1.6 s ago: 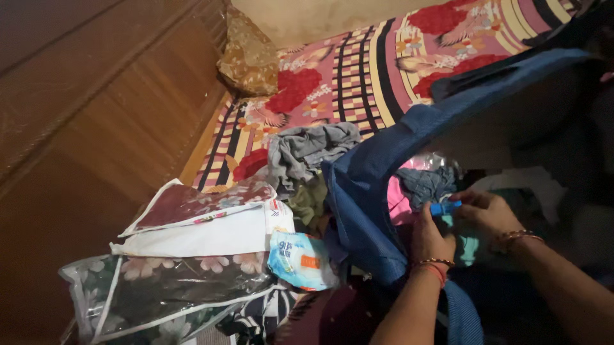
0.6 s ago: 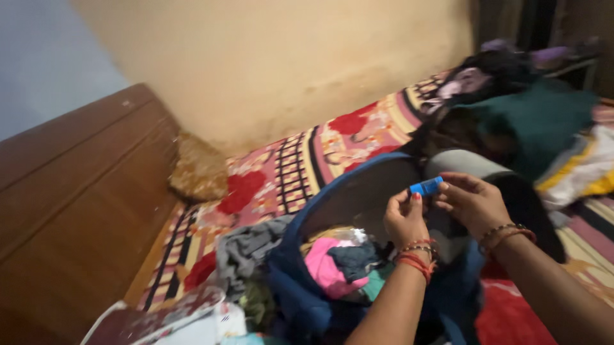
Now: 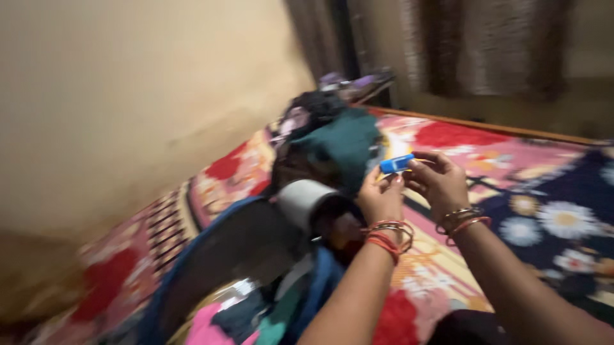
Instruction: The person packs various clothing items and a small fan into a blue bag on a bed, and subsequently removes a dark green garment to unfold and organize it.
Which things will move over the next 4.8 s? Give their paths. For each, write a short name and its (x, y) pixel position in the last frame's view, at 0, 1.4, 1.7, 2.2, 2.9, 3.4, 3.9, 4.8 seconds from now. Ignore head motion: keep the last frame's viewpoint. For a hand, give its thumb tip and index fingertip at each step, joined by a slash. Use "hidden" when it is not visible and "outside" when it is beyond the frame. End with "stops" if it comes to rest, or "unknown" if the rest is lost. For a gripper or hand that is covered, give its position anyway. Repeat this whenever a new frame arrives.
small blue tube: (396, 164) outside outside outside hidden hidden hidden hidden
mint green printed shirt: (280, 314) (280, 314) (280, 314) (280, 314) (280, 314) (280, 314) (280, 314) (262, 319)
left hand: (400, 177)/(387, 162) outside outside outside/(575, 224) (329, 197)/(313, 181) (190, 245)/(182, 233) (233, 307)/(227, 299) (250, 342)/(237, 342)
right hand: (416, 161)/(415, 153) outside outside (605, 242)/outside (351, 185)/(356, 171) (224, 238)/(224, 228) (268, 291)/(274, 291) (270, 305)/(278, 305)

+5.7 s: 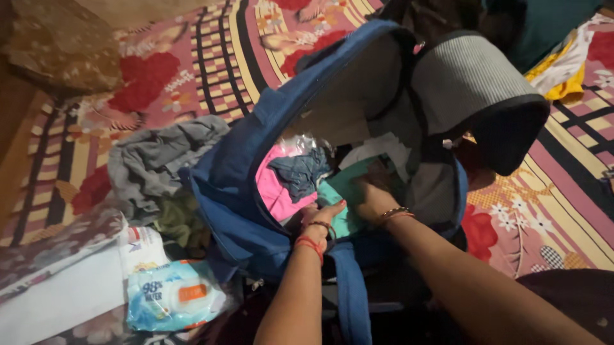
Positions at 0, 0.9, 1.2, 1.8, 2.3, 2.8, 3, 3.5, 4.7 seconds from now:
mint green printed shirt: (347, 196) (374, 139) (381, 139) (371, 97) (167, 72) (63, 173) (18, 189) (38, 194) (299, 143)
left hand: (344, 205)/(316, 205) (367, 123)/(360, 121) (363, 118)/(361, 117) (287, 58)/(307, 57) (130, 75)/(78, 23) (76, 151)/(107, 122) (14, 174)/(47, 130) outside/(23, 121) (190, 70)/(207, 45)
right hand: (356, 203)/(352, 180) (385, 162)/(392, 135) (410, 144)/(414, 128) (431, 84)/(429, 71) (306, 83)/(307, 53) (168, 196)/(122, 153) (173, 202)/(135, 168) (195, 174)/(184, 120) (426, 39)/(353, 69)

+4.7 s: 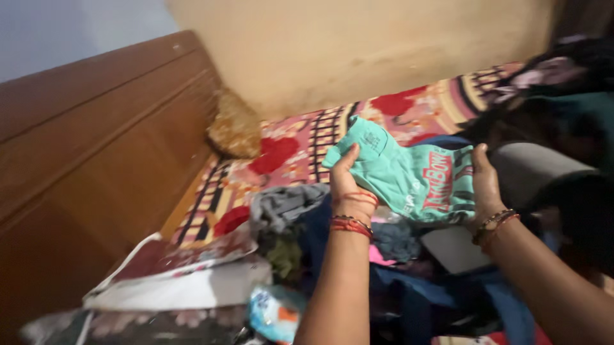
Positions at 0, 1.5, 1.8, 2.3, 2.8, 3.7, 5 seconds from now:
mint green printed shirt: (408, 177) (317, 199) (428, 176) outside outside outside outside
purple patterned cloth: hidden hidden hidden hidden (415, 276) (415, 276) (401, 275)
left hand: (356, 145)/(362, 136) (240, 195)/(245, 178) (391, 171)/(382, 149) (608, 201)/(591, 175) outside (491, 156)/(488, 143) (384, 270)/(374, 257)
right hand: (480, 142)/(436, 154) (348, 193)/(345, 185) (473, 164)/(471, 157) outside outside (577, 175)/(571, 161) (429, 277)/(421, 252)

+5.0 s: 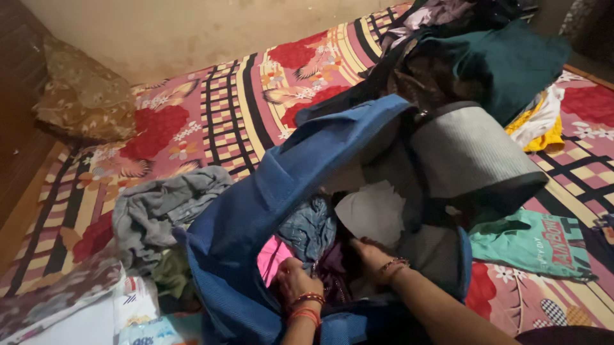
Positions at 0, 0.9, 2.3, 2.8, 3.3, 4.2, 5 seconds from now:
purple patterned cloth: (332, 273) (324, 287) (333, 195) (455, 28) (407, 128) outside outside
left hand: (312, 278)/(298, 263) (331, 292)/(310, 273) (313, 141)/(289, 130) (472, 59)/(489, 6) outside (597, 70)/outside outside
right hand: (362, 272)/(350, 243) (329, 288)/(315, 272) (347, 97)/(353, 34) (408, 105)/(369, 113) (408, 126)/(388, 136) outside/(602, 54) outside

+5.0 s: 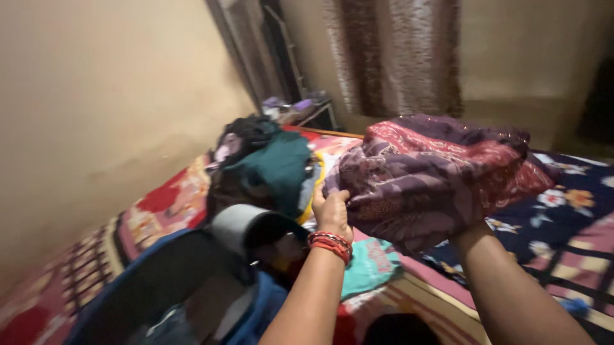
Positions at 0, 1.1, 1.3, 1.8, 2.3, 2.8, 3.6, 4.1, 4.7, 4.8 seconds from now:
purple patterned cloth: (436, 180) (532, 276) (537, 273) (456, 254) stops
dark gray denim shorts: (168, 328) (168, 328) (168, 328) (168, 328) (168, 328) (164, 337) outside outside outside outside
left hand: (347, 192)/(333, 175) (483, 241)/(450, 205) (444, 217)/(419, 190) (287, 193)/(268, 175) (155, 279)/(138, 264) outside outside outside outside outside
right hand: (452, 165)/(435, 165) (540, 212)/(525, 207) (509, 183)/(498, 182) (370, 172)/(369, 175) (218, 227)/(220, 225) (210, 279)/(209, 278) outside/(183, 316) outside outside outside

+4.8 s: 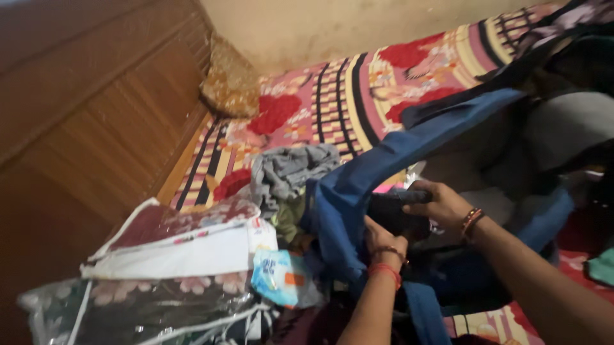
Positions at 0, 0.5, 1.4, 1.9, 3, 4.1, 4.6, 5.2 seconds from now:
dark gray denim shorts: (398, 213) (451, 139) (502, 27) outside outside outside hidden hidden
pink garment: (412, 225) (412, 225) (412, 225) (412, 225) (412, 225) (412, 225) (383, 227) (389, 225)
crumpled blue-gray garment: hidden (422, 216) (422, 216) (422, 216) (422, 216) (422, 216) (422, 216) (399, 200)
left hand: (403, 237)/(360, 212) (440, 156)/(403, 131) (454, 56)/(425, 47) outside/(593, 44) outside (532, 142)/(518, 128) (362, 221)/(344, 212) (388, 217)/(380, 215)
right hand: (405, 210)/(406, 195) (482, 107)/(476, 97) (542, 63)/(532, 54) outside outside outside (401, 201)/(397, 189) (391, 226)/(382, 202)

